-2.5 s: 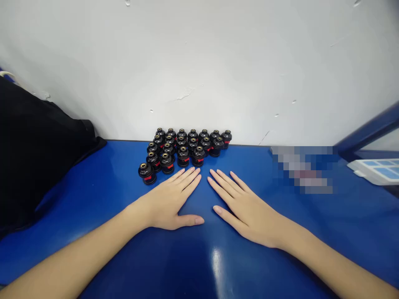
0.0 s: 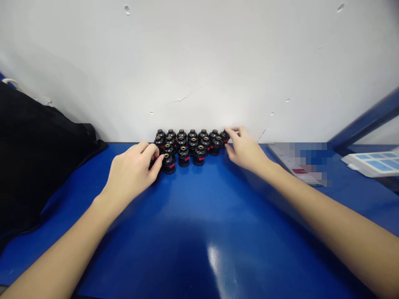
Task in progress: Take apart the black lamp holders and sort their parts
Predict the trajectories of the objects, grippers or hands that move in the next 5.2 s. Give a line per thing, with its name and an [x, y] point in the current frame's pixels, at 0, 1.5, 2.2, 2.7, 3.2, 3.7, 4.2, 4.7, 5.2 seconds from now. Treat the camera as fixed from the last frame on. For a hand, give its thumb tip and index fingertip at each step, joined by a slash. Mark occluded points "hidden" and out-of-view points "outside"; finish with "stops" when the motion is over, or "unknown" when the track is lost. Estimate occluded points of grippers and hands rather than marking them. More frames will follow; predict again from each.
black lamp holder body with red switch: [225, 137] [213, 188] [209, 187] [208, 190] [208, 191] [211, 187] stops
black lamp holder cap: [226, 132] [200, 184] [199, 186] [197, 191] [197, 191] [198, 187] [198, 185] stops
left hand: [159, 156]/[155, 159] [203, 198]/[202, 182] [205, 196]/[208, 183] [205, 198]/[206, 188] [205, 200]/[207, 190] [203, 198]/[207, 179] [205, 198]/[209, 178] [204, 195]/[208, 178] [207, 194]/[207, 177]
right hand: [227, 144]/[223, 131] [210, 197]/[210, 186] [212, 198]/[211, 184] [209, 200]/[209, 189] [209, 202]/[209, 190] [212, 197]/[213, 187] [213, 197]/[213, 184] stops

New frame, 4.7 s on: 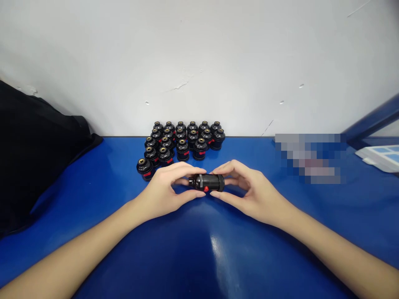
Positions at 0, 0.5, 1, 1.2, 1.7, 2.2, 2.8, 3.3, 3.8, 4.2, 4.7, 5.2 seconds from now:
black lamp holder body with red switch: [211, 183] [211, 182] [212, 181] [215, 177] [218, 172] [216, 175] [212, 181] [206, 188] stops
black lamp holder cap: [196, 182] [195, 181] [196, 180] [193, 176] [189, 177] [186, 177] [189, 171] stops
black plastic threaded ring: [221, 183] [221, 183] [222, 182] [227, 178] [229, 174] [227, 175] [223, 180] [218, 186] [219, 188] [219, 189] [218, 184] [217, 187]
left hand: [203, 193]/[207, 174] [206, 192]/[206, 173] [206, 191]/[206, 174] [203, 184]/[198, 172] [196, 183]/[188, 178] [192, 183]/[196, 166] [205, 196]/[212, 169] [205, 194]/[212, 180] [208, 198]/[210, 181] [208, 200]/[210, 182] [205, 195]/[211, 179] [207, 198]/[211, 186]
right hand: [212, 193]/[213, 179] [213, 194]/[213, 180] [214, 192]/[215, 179] [217, 188]/[219, 174] [218, 184]/[226, 170] [220, 188]/[222, 171] [216, 194]/[214, 176] [212, 201]/[209, 183] [212, 204]/[209, 185] [212, 205]/[208, 185] [213, 193]/[209, 182] [213, 190]/[212, 195]

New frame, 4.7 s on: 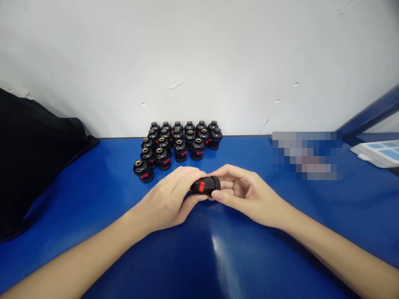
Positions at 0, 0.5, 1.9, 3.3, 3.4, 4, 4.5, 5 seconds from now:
right hand: [212, 194]/[207, 182] [211, 191]/[211, 196] [210, 196]/[209, 177] [210, 199]/[207, 178] [210, 200]/[207, 171] [209, 201]/[204, 174] [209, 195]/[203, 178] [208, 194]/[204, 182]

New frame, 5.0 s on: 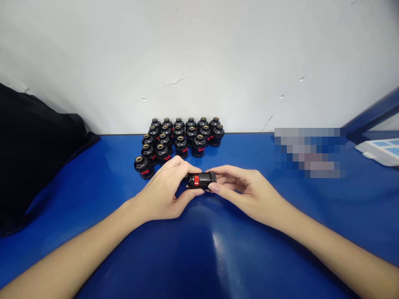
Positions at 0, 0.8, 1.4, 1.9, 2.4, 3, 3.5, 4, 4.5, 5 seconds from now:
black lamp holder body with red switch: [201, 180] [202, 180] [203, 183] [204, 183] [205, 182] [205, 181] [203, 180] [204, 180] [198, 176] [200, 171]
left hand: [202, 190]/[202, 177] [203, 191]/[203, 175] [203, 192]/[203, 177] [203, 193]/[206, 178] [205, 191]/[206, 175] [203, 190]/[206, 176] [202, 189]/[204, 174] [203, 190]/[205, 173] [197, 177]/[194, 175] [197, 179]/[199, 163]
right hand: [209, 189]/[205, 178] [209, 192]/[205, 170] [210, 184]/[208, 180] [211, 186]/[207, 174] [211, 193]/[204, 170] [210, 188]/[208, 173] [210, 192]/[206, 168] [211, 192]/[208, 164] [215, 187]/[212, 172] [211, 188]/[211, 172]

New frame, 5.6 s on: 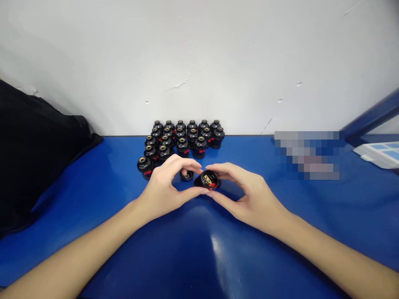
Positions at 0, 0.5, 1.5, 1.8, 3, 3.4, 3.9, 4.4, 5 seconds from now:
black lamp holder body with red switch: [208, 180] [230, 158] [240, 141] [247, 132] stops
black plastic threaded ring: [212, 182] [211, 181] [211, 181] [211, 181] [214, 171] [219, 169] [234, 147] [233, 139] [233, 135]
left hand: [207, 190]/[201, 168] [196, 181]/[199, 167] [193, 178]/[196, 169] [191, 179]/[196, 169] [194, 181]/[195, 159] [194, 180]/[197, 160] stops
right hand: [210, 190]/[206, 171] [229, 164]/[231, 154] [244, 156]/[241, 137] [246, 149]/[246, 128] [219, 177]/[209, 173] [219, 190]/[215, 172] [224, 160]/[228, 147] [225, 154]/[231, 146] [225, 148]/[233, 137]

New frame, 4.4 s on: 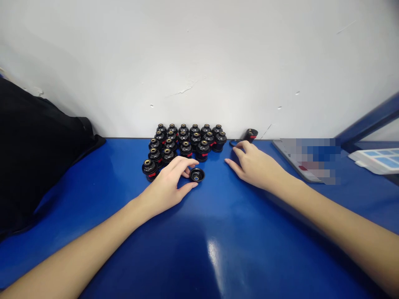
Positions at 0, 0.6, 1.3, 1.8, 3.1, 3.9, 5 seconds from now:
black lamp holder cap: [197, 175] [197, 175] [199, 174] [228, 156] [231, 138] stops
black lamp holder with red switch: [219, 141] [219, 141] [219, 141] [219, 141] [222, 155] [217, 172] [208, 187]
left hand: [195, 182]/[201, 165] [195, 182]/[202, 166] [194, 179]/[197, 162] [195, 179]/[198, 166] [197, 183]/[202, 172] [197, 183]/[203, 159] [208, 193]/[209, 184]
right hand: [227, 158]/[233, 150] [227, 152]/[234, 141] [210, 182]/[197, 177] [234, 163]/[227, 159] [219, 156]/[217, 149] [215, 180]/[210, 156] [211, 194]/[210, 185]

